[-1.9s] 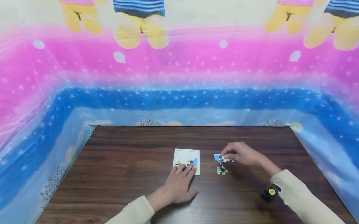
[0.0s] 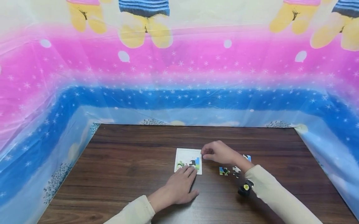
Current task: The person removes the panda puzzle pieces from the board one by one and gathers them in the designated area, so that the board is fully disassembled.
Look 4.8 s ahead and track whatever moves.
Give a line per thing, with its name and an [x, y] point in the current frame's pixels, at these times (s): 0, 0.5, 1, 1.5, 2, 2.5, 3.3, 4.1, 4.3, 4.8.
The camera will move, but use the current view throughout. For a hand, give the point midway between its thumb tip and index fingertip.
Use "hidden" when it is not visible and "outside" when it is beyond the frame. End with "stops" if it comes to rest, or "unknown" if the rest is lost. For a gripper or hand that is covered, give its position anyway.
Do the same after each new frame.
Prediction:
blue, black and white edge puzzle piece: [195, 161] [195, 161] [195, 162] [195, 161] [194, 161] [196, 160] [236, 164] [251, 173] stops
right hand: [198, 153] [189, 156] [189, 156] [189, 156] [189, 156] [191, 154] [229, 158] [242, 166] [242, 167] [230, 158]

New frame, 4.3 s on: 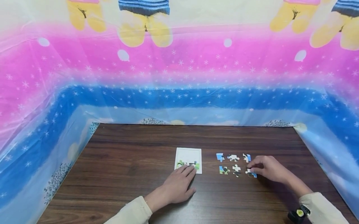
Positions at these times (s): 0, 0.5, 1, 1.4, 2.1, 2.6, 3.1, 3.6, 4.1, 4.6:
right hand: [242, 166] [230, 157] [201, 150] [183, 153] [177, 158] [178, 159] [175, 161] [178, 160] stops

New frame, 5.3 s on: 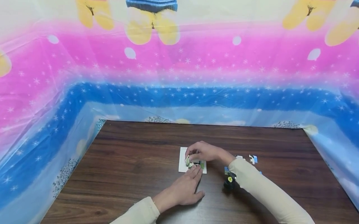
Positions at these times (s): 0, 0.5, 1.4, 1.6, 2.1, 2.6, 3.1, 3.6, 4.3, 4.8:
light green corner puzzle piece: [188, 161] [208, 163] [232, 187] stops
right hand: [184, 157] [204, 157] [224, 179] [223, 179] [212, 162] [194, 153] [186, 154] [183, 163] stops

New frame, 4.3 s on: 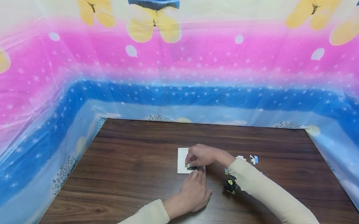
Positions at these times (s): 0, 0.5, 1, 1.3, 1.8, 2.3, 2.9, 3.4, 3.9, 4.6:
black and green edge puzzle piece: [191, 167] [192, 166] [192, 161] [200, 155] [229, 165] [243, 184] [246, 189] [245, 189] [245, 189] hidden
left hand: [203, 177] [203, 177] [202, 175] [201, 175] [200, 174] [199, 175] [186, 171] [183, 172] stops
right hand: [184, 162] [185, 161] [186, 155] [195, 150] [222, 160] [234, 177] [235, 180] [228, 171] [206, 159] [192, 160]

